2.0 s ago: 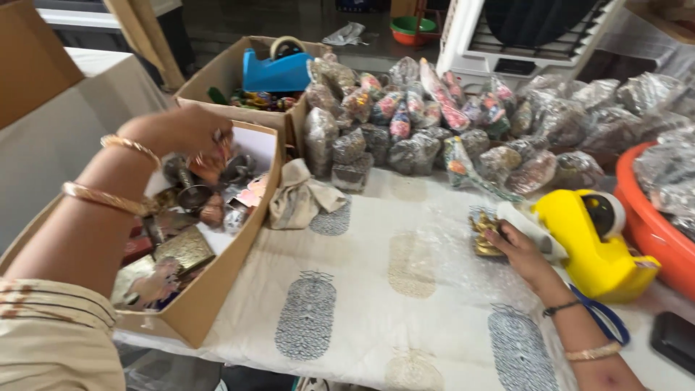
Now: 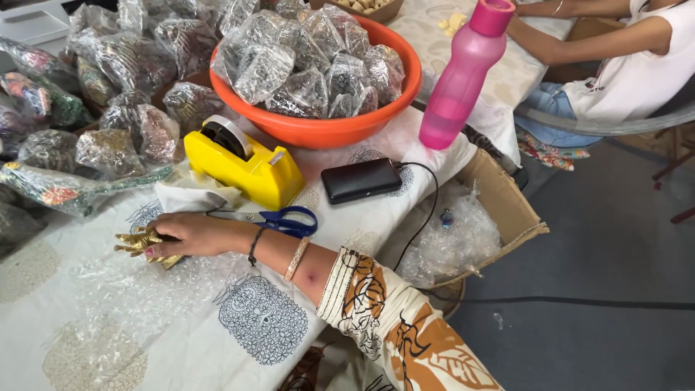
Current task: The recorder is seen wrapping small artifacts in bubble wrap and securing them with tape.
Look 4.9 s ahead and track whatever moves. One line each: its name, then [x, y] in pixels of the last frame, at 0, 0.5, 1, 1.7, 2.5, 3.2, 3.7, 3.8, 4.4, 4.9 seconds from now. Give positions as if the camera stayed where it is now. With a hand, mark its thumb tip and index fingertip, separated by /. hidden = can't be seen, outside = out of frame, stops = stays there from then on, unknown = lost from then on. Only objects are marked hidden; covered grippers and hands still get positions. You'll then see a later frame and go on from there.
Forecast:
golden figurine: [152, 245] [149, 251] [158, 226] [161, 203] outside outside outside stops
rectangular copper plaque with base: hidden hidden hidden [131, 249] [137, 263] [137, 263] [144, 274] [146, 269] [131, 267] [126, 271]
small white wiping cloth: [193, 195] [193, 195] hidden hidden [164, 207] [138, 203] [154, 243] [154, 233] [168, 214] [181, 225]
right hand: [149, 257]/[152, 244] [145, 259]/[147, 243] [160, 212]/[165, 196] [176, 184]/[174, 182] [163, 210]/[154, 191] [166, 210]/[142, 199] [181, 234]/[167, 225] [178, 232]/[164, 222] [174, 212]/[169, 203] [155, 211]/[166, 220]

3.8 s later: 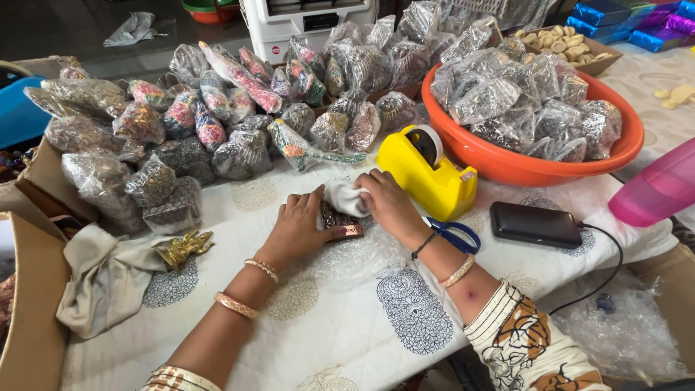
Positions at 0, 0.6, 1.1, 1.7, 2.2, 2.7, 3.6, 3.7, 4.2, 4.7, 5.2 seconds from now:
rectangular copper plaque with base: [342, 220] [342, 214] [343, 215] [342, 208] [335, 205] [322, 197] [325, 199] [329, 202] [330, 203] [329, 199] [334, 166]
small white wiping cloth: [345, 197] [365, 186] [367, 199] [375, 196] [361, 205] [335, 217] [389, 152] [379, 157] [364, 177] [382, 211] [382, 211]
left hand: [344, 235]/[321, 188] [343, 250]/[332, 184] [345, 253]/[338, 191] [347, 246]/[332, 182] [328, 221]/[319, 188] [315, 210]/[314, 206] [314, 209]/[317, 195] [317, 211]/[321, 199] [319, 212]/[322, 201] [317, 210]/[320, 200] [323, 214]/[307, 190]
right hand: [360, 203]/[354, 191] [369, 187]/[367, 178] [357, 180]/[353, 190] [355, 207]/[369, 199] [342, 208]/[347, 200] [348, 222]/[334, 209] [381, 166]/[394, 134] [366, 173]/[379, 146] [368, 178]/[367, 171] [357, 189]/[361, 157] [349, 192]/[346, 188]

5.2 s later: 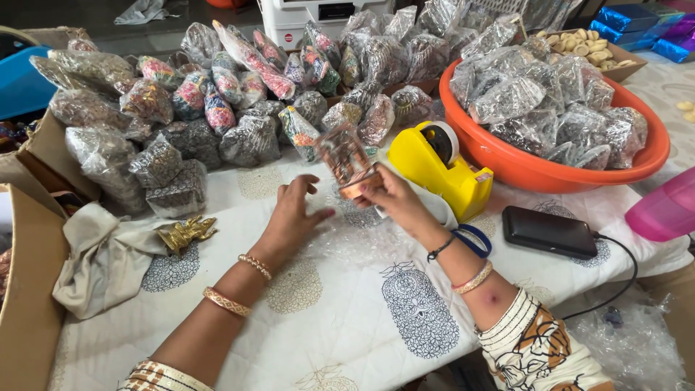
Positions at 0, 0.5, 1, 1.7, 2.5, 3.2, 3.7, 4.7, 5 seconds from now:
rectangular copper plaque with base: [349, 161] [371, 150] [325, 198] [333, 212] [331, 213] [332, 216] [341, 217] [334, 214] [344, 217]
clear bubble wrap sheet: [352, 230] [345, 222] [340, 226] [340, 227] [322, 224] [335, 220] [345, 223] [335, 219] [340, 220]
left hand: [333, 209]/[318, 183] [322, 243]/[304, 189] [316, 247]/[297, 191] [312, 246]/[296, 189] [292, 195]/[275, 172] [307, 195]/[306, 174] [340, 225]/[343, 212] [295, 227]/[308, 222] [317, 218]/[310, 217]
right hand: [362, 188]/[358, 184] [381, 174]/[385, 169] [345, 213]/[352, 202] [346, 239]/[344, 198] [348, 245]/[345, 198] [374, 211]/[365, 186] [363, 201]/[349, 184] [346, 217]/[338, 207] [345, 218]/[337, 207]

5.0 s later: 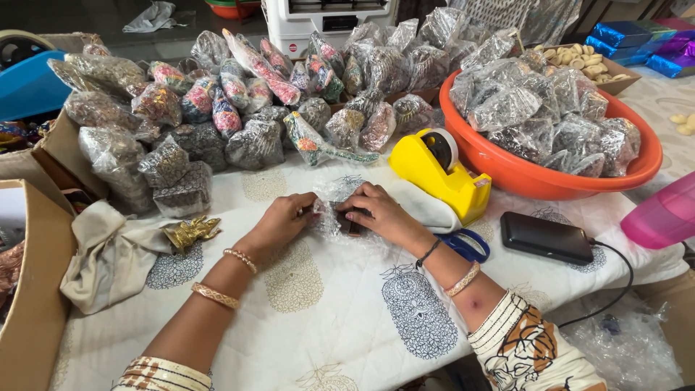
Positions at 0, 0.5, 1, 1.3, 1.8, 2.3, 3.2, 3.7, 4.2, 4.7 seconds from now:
small white wiping cloth: [430, 210] [430, 210] [430, 210] [430, 210] [430, 210] [430, 210] [430, 210] [414, 208] [424, 210] [424, 210]
left hand: [319, 218]/[313, 217] [319, 210]/[315, 197] [316, 207]/[316, 191] [319, 208]/[320, 196] [321, 213]/[301, 169] [323, 220]/[305, 176] [322, 219]/[319, 207] [318, 221]/[319, 211] [319, 220]/[324, 209] [315, 222]/[330, 214]
right hand: [347, 219]/[339, 208] [351, 209]/[348, 204] [366, 207]/[363, 194] [370, 206]/[369, 195] [359, 203]/[358, 183] [353, 201]/[354, 184] [352, 212]/[352, 201] [397, 181]/[392, 172] [374, 202]/[367, 194] [383, 212]/[377, 207]

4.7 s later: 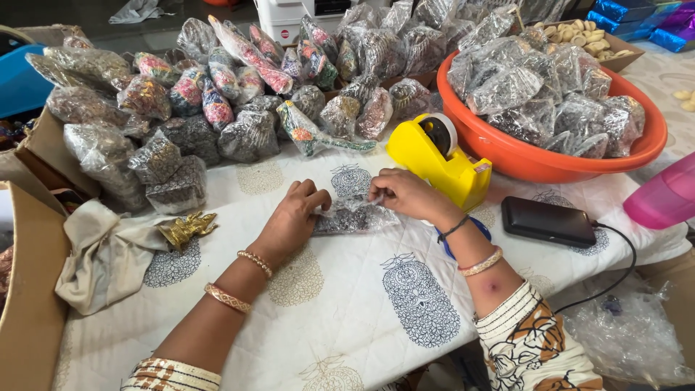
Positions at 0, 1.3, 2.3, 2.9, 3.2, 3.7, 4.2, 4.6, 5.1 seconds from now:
rectangular copper plaque with base: [345, 218] [336, 219] [333, 218] [335, 222] [338, 225] [327, 214] [343, 211] stops
clear bubble wrap sheet: [352, 216] [338, 218] [334, 220] [336, 224] [338, 225] [327, 214] [343, 211] [349, 213] [350, 208]
left hand: [311, 215]/[326, 207] [310, 217]/[318, 201] [321, 218]/[321, 207] [323, 226]/[324, 220] [325, 249]/[322, 232] [308, 232]/[310, 216] [328, 230]/[323, 214] [336, 230]/[337, 203] [341, 229]/[342, 206]
right hand: [380, 203]/[374, 198] [341, 210]/[337, 202] [332, 217]/[337, 204] [340, 220]/[343, 213] [347, 250]/[340, 222] [332, 229]/[327, 203] [348, 238]/[340, 197] [358, 230]/[347, 208] [360, 209]/[349, 187]

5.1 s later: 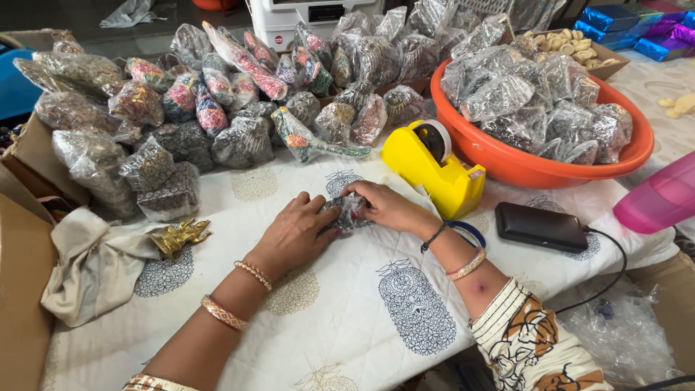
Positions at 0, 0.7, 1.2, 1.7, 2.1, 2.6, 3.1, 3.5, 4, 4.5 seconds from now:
right hand: [356, 214]/[344, 192] [348, 208]/[334, 196] [344, 206]/[346, 199] [342, 208]/[341, 196] [343, 205]/[340, 197] [343, 204]/[342, 195] [339, 202]/[335, 191] [344, 202]/[333, 196] [344, 210]/[337, 191] [339, 205]/[339, 190]

